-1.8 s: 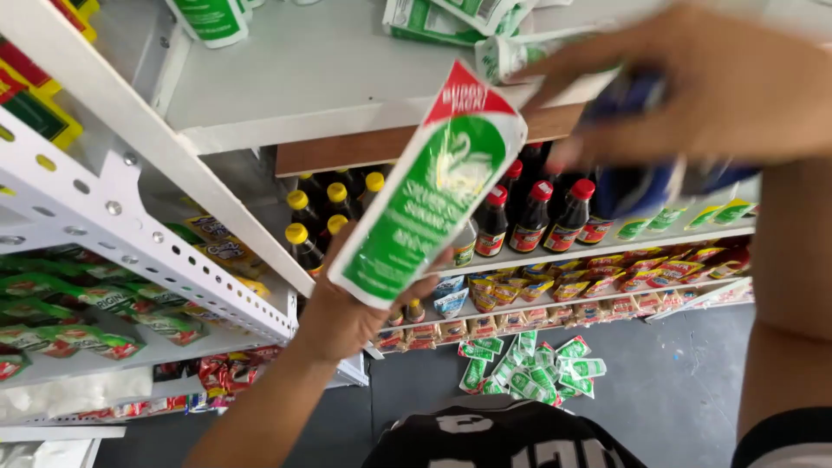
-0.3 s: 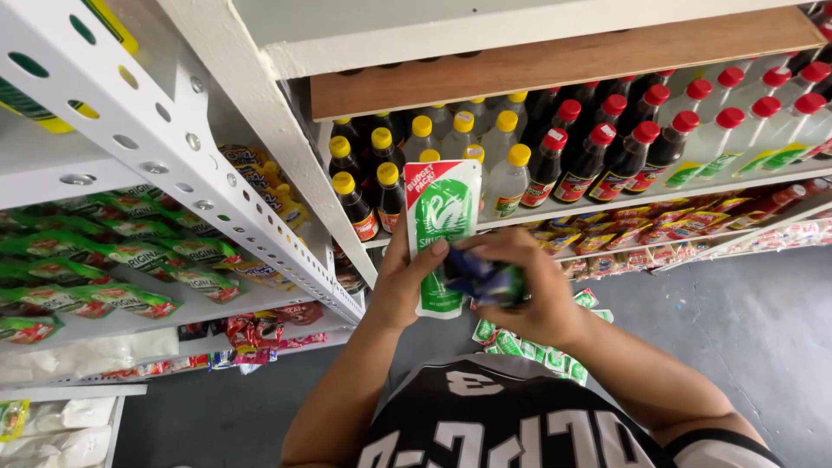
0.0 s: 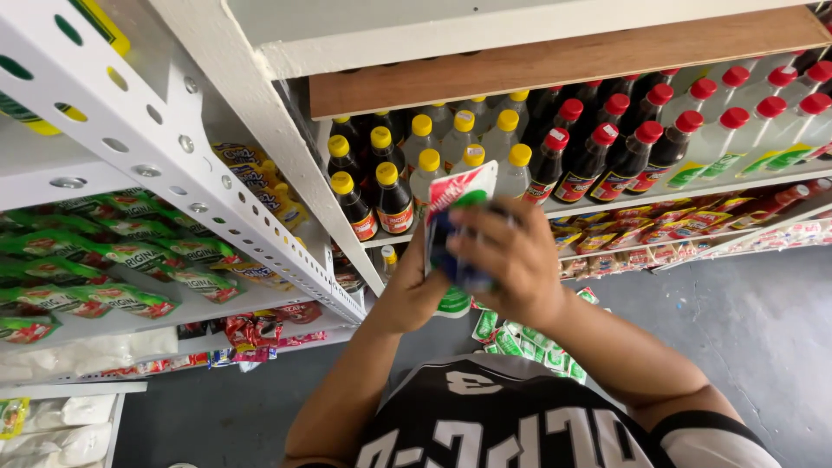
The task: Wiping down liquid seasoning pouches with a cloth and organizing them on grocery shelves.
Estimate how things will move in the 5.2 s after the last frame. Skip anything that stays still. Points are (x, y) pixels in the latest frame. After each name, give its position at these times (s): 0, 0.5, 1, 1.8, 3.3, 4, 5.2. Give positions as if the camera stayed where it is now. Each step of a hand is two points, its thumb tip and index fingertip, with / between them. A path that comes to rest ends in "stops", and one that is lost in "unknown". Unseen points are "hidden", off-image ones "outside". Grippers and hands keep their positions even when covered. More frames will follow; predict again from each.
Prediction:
green and white vinegar pouch: (458, 214) (449, 185) (439, 246) (415, 206) (407, 201) (398, 204) (438, 233)
dark blue patterned cloth: (462, 250) (429, 234) (481, 204) (460, 254) (438, 262) (491, 253) (445, 204)
left hand: (447, 268)/(449, 207) (455, 280)/(444, 215) (441, 262)/(400, 170) (403, 190)/(424, 159) (361, 175)/(430, 139) (342, 179)/(403, 140) (400, 195)/(456, 184)
right hand: (451, 277)/(448, 240) (411, 270)/(396, 226) (469, 210)/(462, 185) (458, 284)/(442, 247) (433, 296)/(413, 260) (483, 242)/(486, 197) (436, 224)/(426, 177)

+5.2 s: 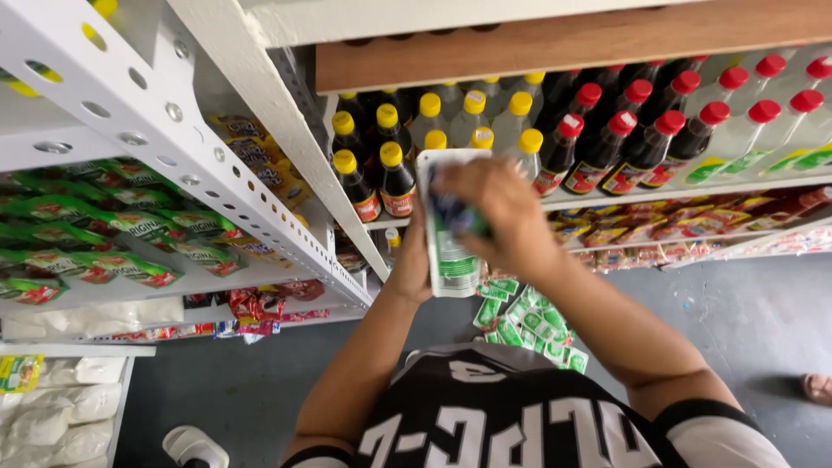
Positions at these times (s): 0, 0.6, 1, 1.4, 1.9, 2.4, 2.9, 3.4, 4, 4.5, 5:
green and white vinegar pouch: (449, 237) (420, 207) (410, 210) (449, 245) (445, 243) (450, 233) (451, 245) (415, 201) (457, 239) (444, 199) (414, 201)
dark blue patterned cloth: (458, 212) (431, 292) (472, 288) (453, 201) (447, 212) (478, 205) (467, 198) (456, 251) (477, 214) (446, 267) (493, 252)
left hand: (412, 196)/(470, 187) (386, 185)/(432, 151) (374, 187)/(408, 159) (414, 219)/(462, 206) (430, 235)/(441, 197) (436, 244)/(452, 214) (435, 240)/(450, 217) (406, 217)/(417, 189) (417, 200)/(483, 205) (412, 184)/(470, 169) (404, 197)/(404, 138)
right hand: (447, 232)/(439, 182) (428, 324)/(404, 275) (451, 309)/(456, 267) (436, 203)/(434, 167) (428, 217)/(429, 183) (463, 209)/(466, 175) (447, 203)/(449, 166) (439, 259)/(444, 226) (460, 224)/(467, 187) (451, 298)/(425, 246) (480, 231)/(487, 192)

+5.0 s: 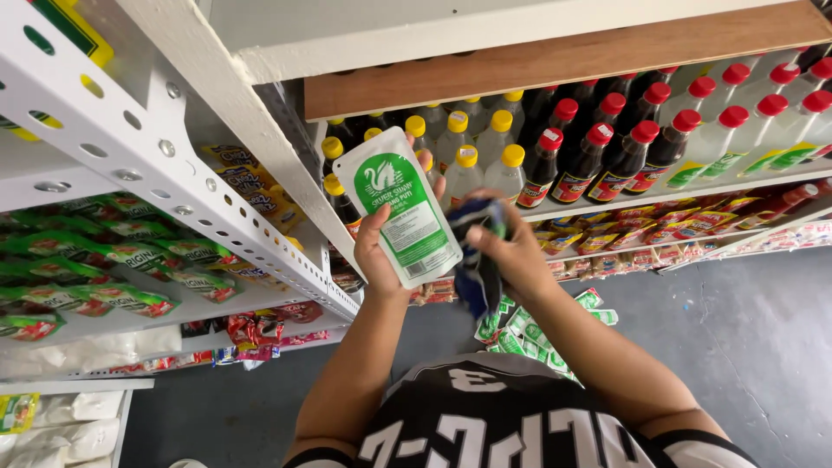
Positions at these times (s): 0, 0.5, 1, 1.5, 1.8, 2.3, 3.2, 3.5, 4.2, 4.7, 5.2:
green and white vinegar pouch: (398, 208) (397, 194) (400, 191) (400, 199) (397, 191) (450, 201) (442, 235) (442, 211) (441, 234) (443, 245) (437, 235)
dark blue patterned cloth: (478, 254) (481, 250) (457, 266) (467, 255) (464, 272) (449, 239) (434, 223) (426, 283) (452, 198) (453, 187) (466, 208)
left hand: (388, 204)/(386, 148) (377, 176)/(393, 170) (396, 197)/(402, 171) (388, 191)/(409, 148) (374, 197)/(427, 164) (408, 199)/(435, 196) (406, 196)/(454, 183) (405, 190)/(455, 180) (408, 198)/(463, 196) (407, 207)/(444, 186) (425, 237)/(444, 213)
right hand: (464, 234)/(469, 197) (467, 268)/(479, 219) (445, 287)/(450, 257) (443, 259)/(454, 234) (447, 291)/(449, 270) (454, 261)/(435, 233) (449, 247)/(423, 221) (434, 311)/(403, 282) (446, 223)/(441, 179) (445, 209)/(436, 172) (460, 210)/(453, 190)

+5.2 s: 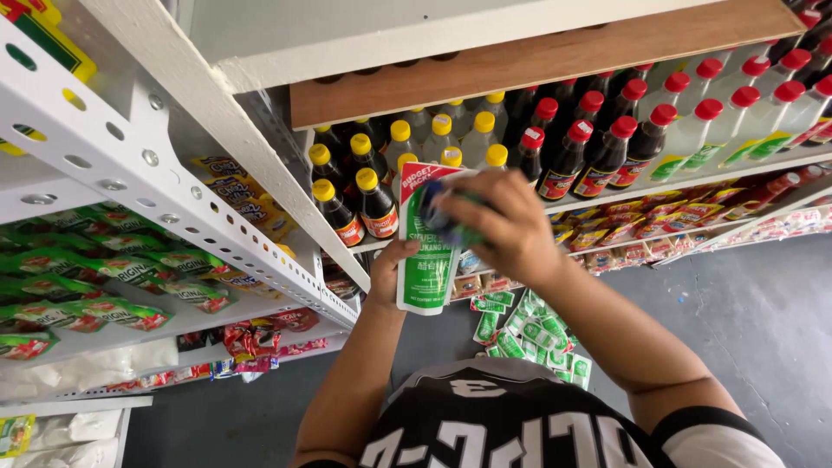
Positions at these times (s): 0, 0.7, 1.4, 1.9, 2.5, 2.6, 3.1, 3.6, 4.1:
green and white vinegar pouch: (426, 242) (417, 230) (425, 245) (410, 223) (388, 219) (401, 225) (417, 239) (429, 270) (387, 217)
dark blue patterned cloth: (450, 216) (471, 252) (446, 204) (422, 213) (413, 268) (423, 250) (444, 195) (415, 225) (432, 271)
left hand: (414, 244)/(432, 219) (400, 244)/(402, 207) (385, 202)/(448, 171) (374, 204)/(414, 173) (329, 252)/(395, 148) (386, 231)/(414, 213) (397, 238)/(421, 222) (423, 244)/(434, 206) (373, 231)/(386, 139)
right hand: (444, 218)/(436, 199) (446, 247)/(459, 216) (430, 223)/(434, 174) (419, 243)/(406, 194) (411, 294)/(390, 260) (426, 275)/(407, 245) (436, 209)/(428, 179) (395, 244)/(390, 202) (424, 283)/(417, 257)

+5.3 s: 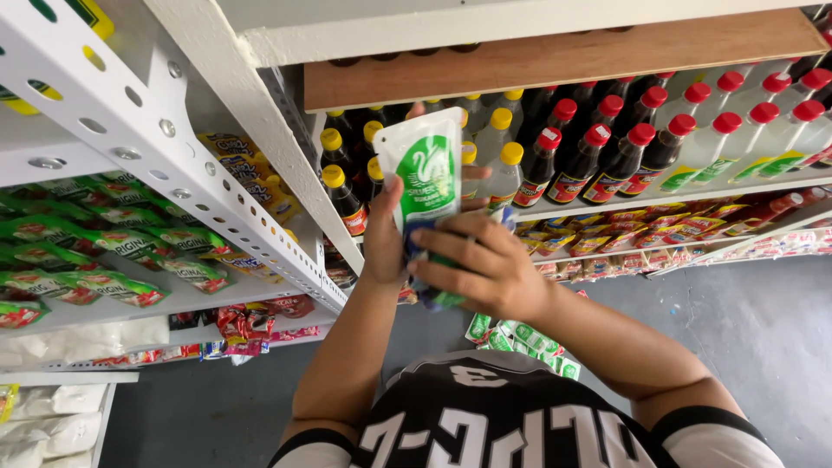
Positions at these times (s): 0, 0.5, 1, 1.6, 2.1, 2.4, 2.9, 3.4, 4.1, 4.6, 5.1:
green and white vinegar pouch: (425, 189) (438, 190) (399, 195) (490, 176) (821, 140) outside outside outside outside outside outside
dark blue patterned cloth: (435, 264) (445, 263) (478, 290) (551, 291) (715, 265) outside outside outside outside stops
left hand: (372, 156)/(469, 140) (406, 189)/(474, 162) (408, 195)/(382, 144) (514, 216)/(416, 97) (789, 203)/(790, 37) outside outside outside outside outside outside
right hand: (433, 292)/(408, 265) (444, 296)/(421, 265) (453, 295)/(468, 272) (544, 288)/(533, 254) (731, 208)/(736, 177) outside outside outside outside outside outside

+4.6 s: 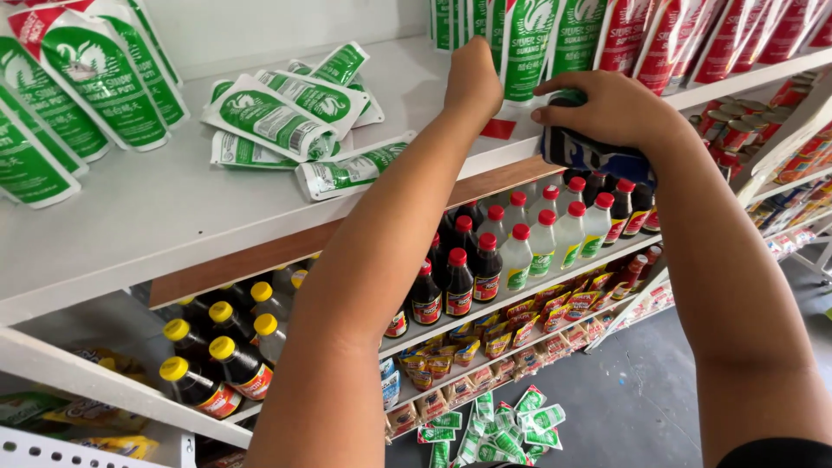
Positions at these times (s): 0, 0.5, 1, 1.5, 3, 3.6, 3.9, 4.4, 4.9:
green and white vinegar pouch: (528, 36) (521, 60) (521, 60) (521, 60) (521, 60) (521, 60) (521, 60) hidden hidden
dark blue patterned cloth: (591, 147) (588, 147) (575, 146) (455, 253) (198, 434) (191, 414) (159, 459) (161, 402) (134, 421)
green and white vinegar pouch: (315, 99) (350, 99) (264, 68) outside (194, 396) (232, 416) (152, 423) (183, 434) (192, 429)
left hand: (484, 74)/(491, 62) (347, 134)/(321, 107) (291, 48)/(292, 36) (15, 91)/(14, 95) (223, 396)/(257, 369) (222, 399)/(260, 373) (154, 413)/(199, 333) (193, 407)/(232, 372) (199, 404)/(225, 392)
right hand: (542, 121)/(544, 96) (538, 117)/(541, 93) (548, 107)/(552, 90) (434, 250)/(416, 176) outside/(179, 422) (195, 440)/(180, 413) outside/(146, 460) (165, 410)/(147, 389) (148, 430)/(111, 419)

